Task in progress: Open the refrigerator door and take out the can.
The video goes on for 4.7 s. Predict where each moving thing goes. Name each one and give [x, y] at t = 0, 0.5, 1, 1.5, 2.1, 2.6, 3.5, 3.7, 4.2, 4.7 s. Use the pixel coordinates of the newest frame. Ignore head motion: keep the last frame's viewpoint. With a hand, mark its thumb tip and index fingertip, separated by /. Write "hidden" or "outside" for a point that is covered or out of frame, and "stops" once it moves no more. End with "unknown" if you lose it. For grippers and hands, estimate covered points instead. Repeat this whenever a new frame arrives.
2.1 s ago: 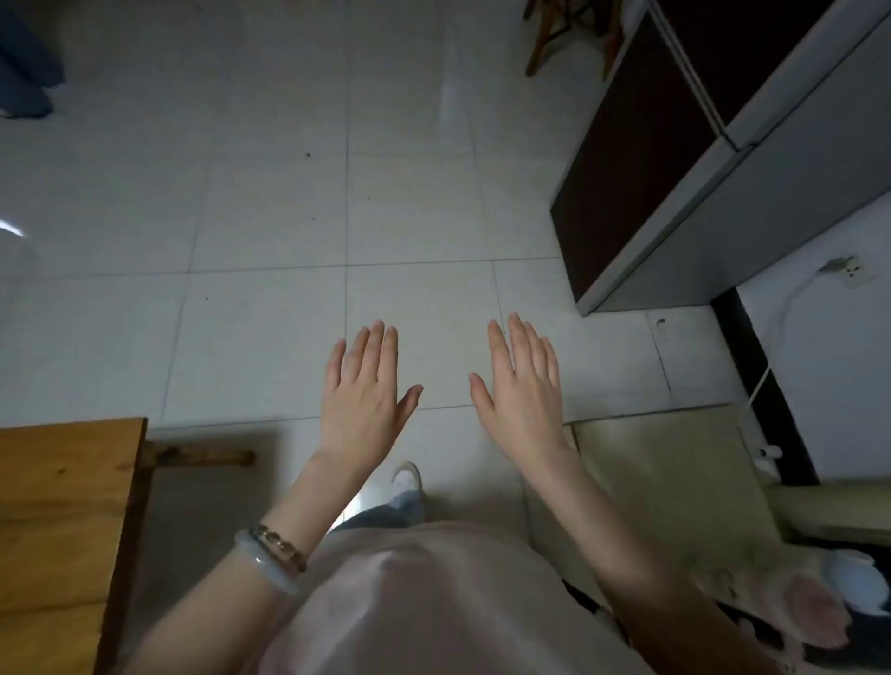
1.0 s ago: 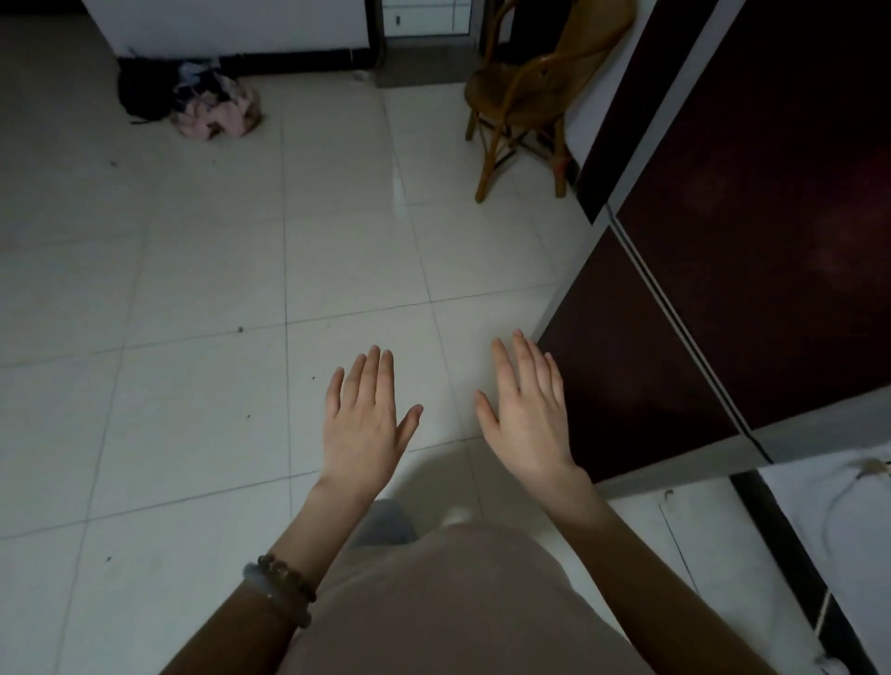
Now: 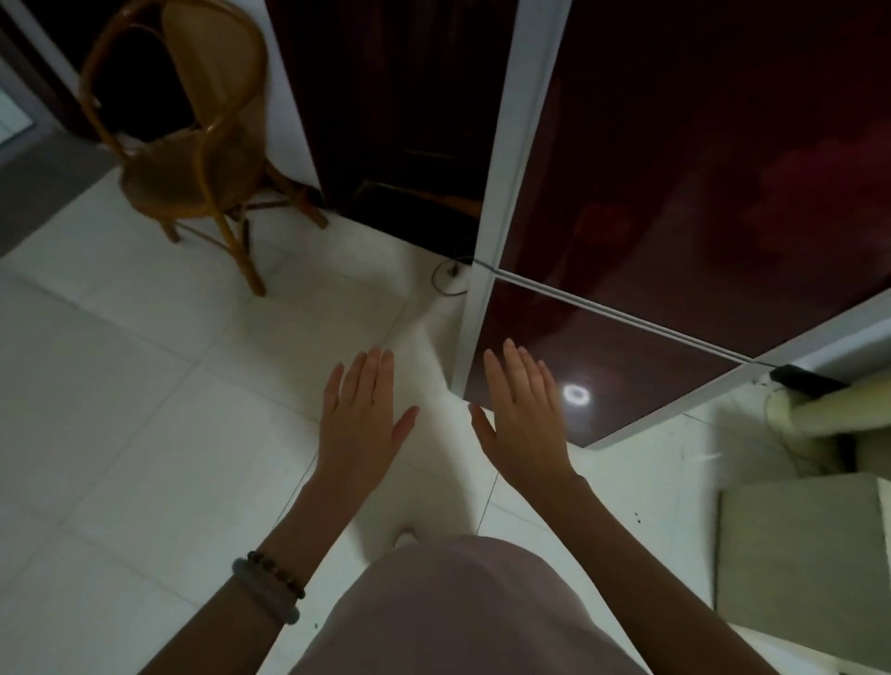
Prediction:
dark red upper refrigerator door: [696, 160] [696, 160] [696, 160] outside outside outside outside outside outside outside
left hand: [413, 400]/[377, 358] [457, 357]/[425, 314] [504, 126]/[482, 55] [545, 35]/[532, 1] [509, 105]/[506, 86] [558, 374]/[584, 297] outside outside outside outside
right hand: [477, 402]/[496, 358] [516, 374]/[535, 327] [580, 157]/[615, 83] [578, 121]/[596, 18] [559, 191]/[593, 78] [562, 407]/[700, 334] outside outside outside outside

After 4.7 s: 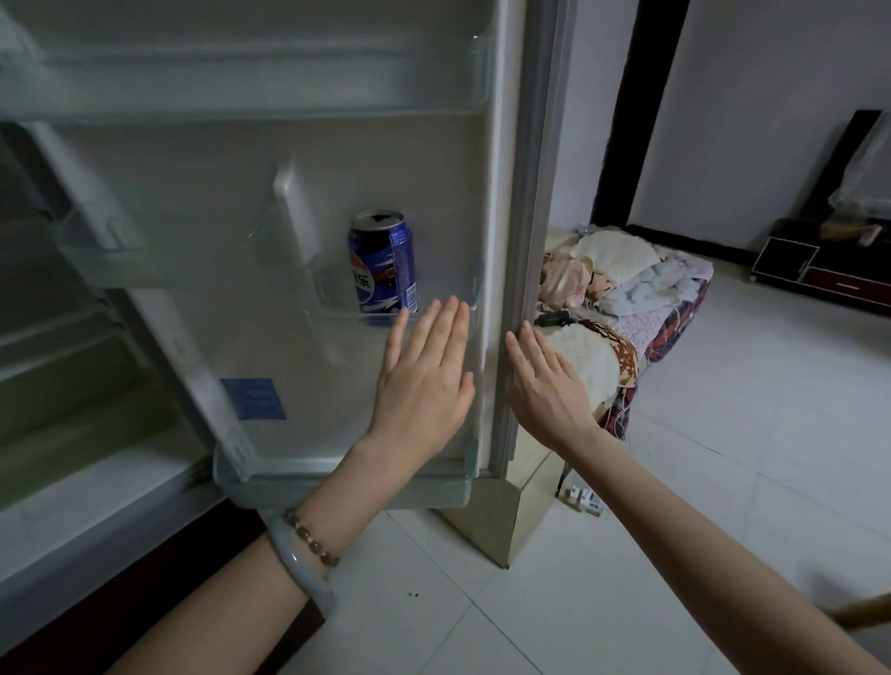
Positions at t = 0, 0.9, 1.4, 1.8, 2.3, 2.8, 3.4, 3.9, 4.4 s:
dark red upper refrigerator door: [313, 223] [299, 226] [335, 226] [335, 226] [335, 226] [335, 226] [335, 226] [335, 226] [337, 237]
blue soda can: [383, 267] [383, 267] [383, 267] [369, 259] [348, 232] [349, 376] [393, 439] [453, 417] [446, 405]
left hand: [465, 369]/[455, 304] [474, 329]/[464, 275] [410, 251]/[345, 201] [435, 249]/[380, 241] [433, 227]/[364, 189] [443, 382]/[364, 348] [522, 421]/[455, 398] [597, 381]/[543, 371] [593, 364]/[540, 356]
right hand: [518, 390]/[516, 340] [519, 343]/[507, 318] [446, 229]/[438, 172] [450, 251]/[421, 246] [456, 236]/[406, 202] [453, 385]/[409, 346] [517, 400]/[478, 387] [598, 356]/[566, 333] [543, 297]/[534, 241]

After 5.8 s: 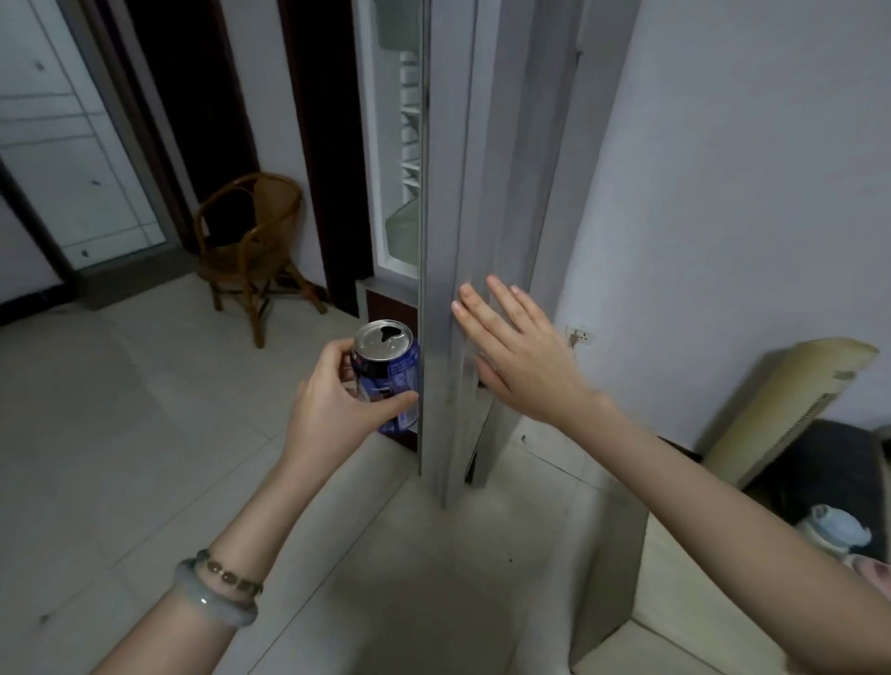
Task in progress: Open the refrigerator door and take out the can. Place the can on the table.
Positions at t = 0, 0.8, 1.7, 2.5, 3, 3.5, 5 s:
dark red upper refrigerator door: [480, 223] [381, 168] [354, 120] [381, 108] [381, 107] [367, 109] hidden
blue soda can: [387, 374] [215, 273] [248, 198] [288, 166] [305, 167] [327, 178] [28, 338]
left hand: [417, 398]/[369, 346] [229, 290]/[207, 250] [255, 210]/[241, 185] [292, 178]/[290, 155] [304, 176]/[308, 157] [321, 191]/[331, 169] [12, 344]/[37, 333]
right hand: [477, 348]/[461, 298] [292, 249]/[270, 210] [286, 183]/[280, 158] [344, 173]/[337, 146] [352, 169]/[352, 149] [342, 217]/[343, 216] outside/[34, 395]

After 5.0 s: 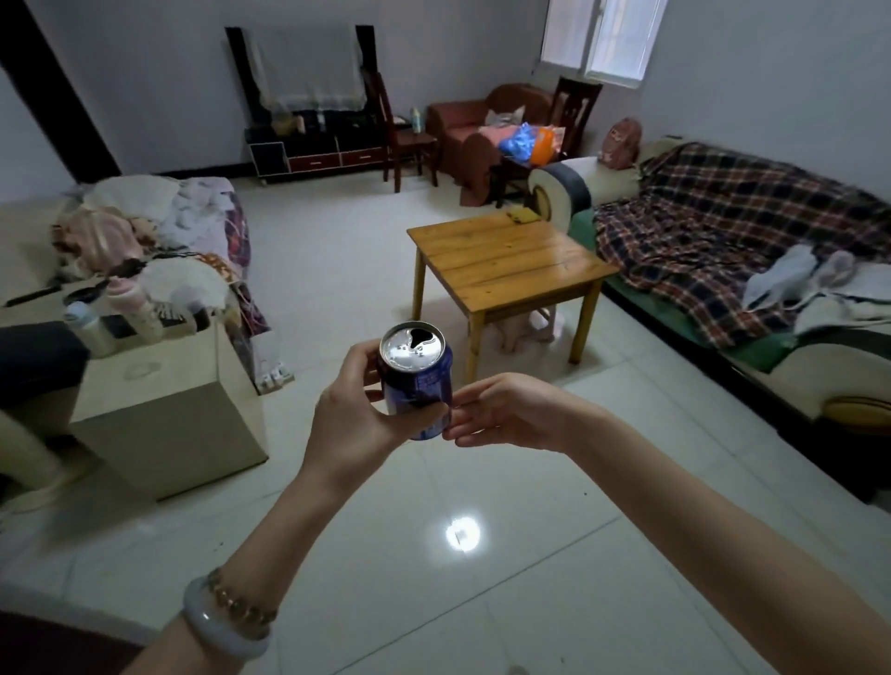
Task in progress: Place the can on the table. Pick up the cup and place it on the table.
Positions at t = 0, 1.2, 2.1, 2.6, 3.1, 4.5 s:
blue soda can: [416, 379] [635, 215] [593, 152] [547, 157] [515, 198] [506, 242]
left hand: [442, 411]/[398, 349] [653, 229]/[631, 197] [610, 157]/[586, 145] [561, 163]/[544, 151] [524, 204]/[512, 191] [507, 205]/[490, 189]
right hand: [475, 412]/[443, 413] [653, 253]/[629, 249] [603, 182]/[586, 182] [557, 183]/[546, 180] [525, 214]/[517, 208] [519, 189]/[506, 183]

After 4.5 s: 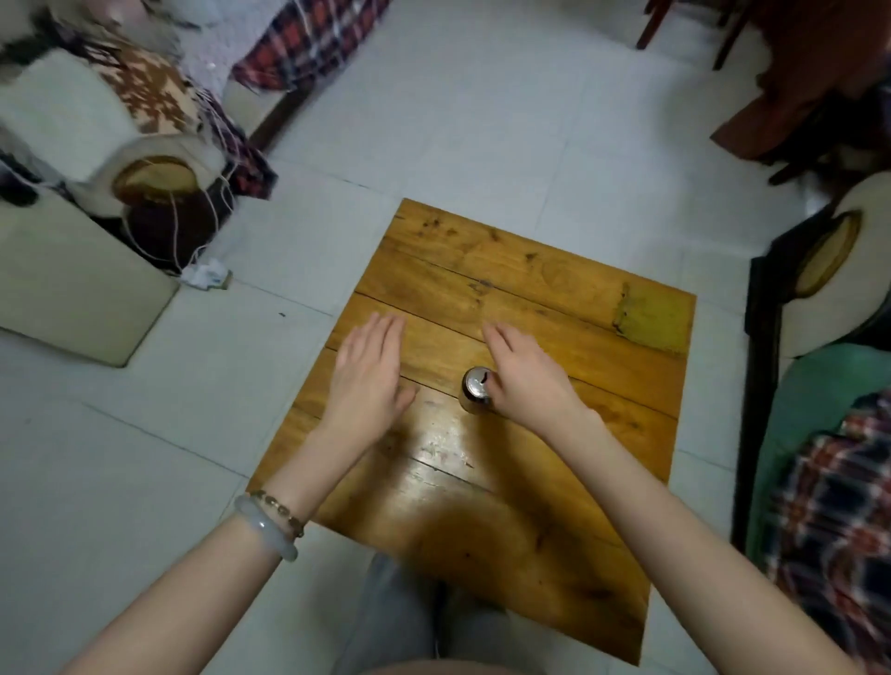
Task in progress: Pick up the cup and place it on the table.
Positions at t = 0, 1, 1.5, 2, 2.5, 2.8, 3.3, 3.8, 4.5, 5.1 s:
left hand: [410, 395]/[398, 320] outside outside outside outside outside outside outside outside outside
right hand: [495, 371]/[487, 319] outside outside outside outside outside outside outside outside outside

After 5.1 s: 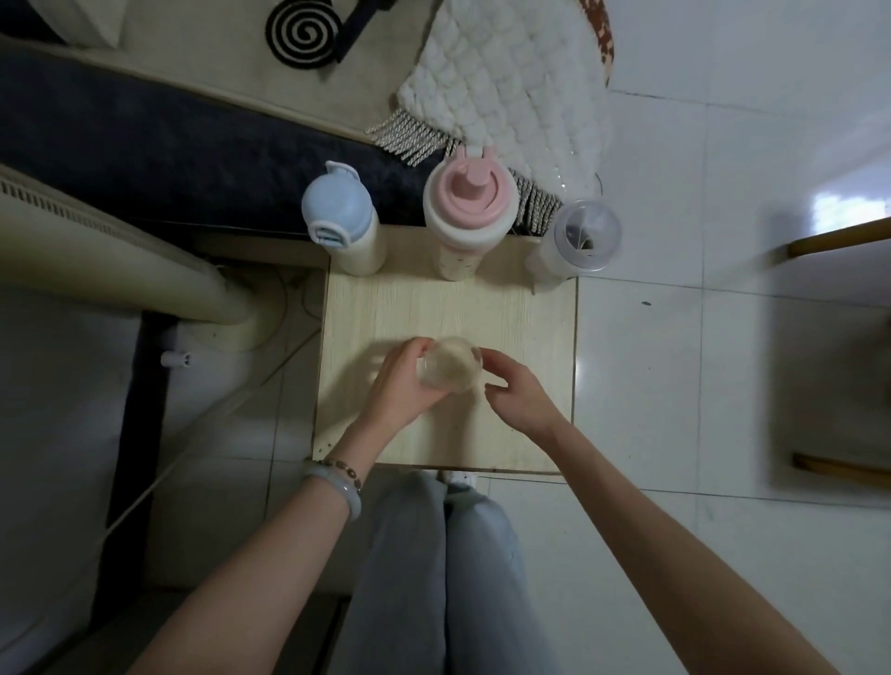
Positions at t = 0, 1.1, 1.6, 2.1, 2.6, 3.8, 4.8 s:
clear plastic cup: [450, 365] outside hidden hidden hidden outside outside

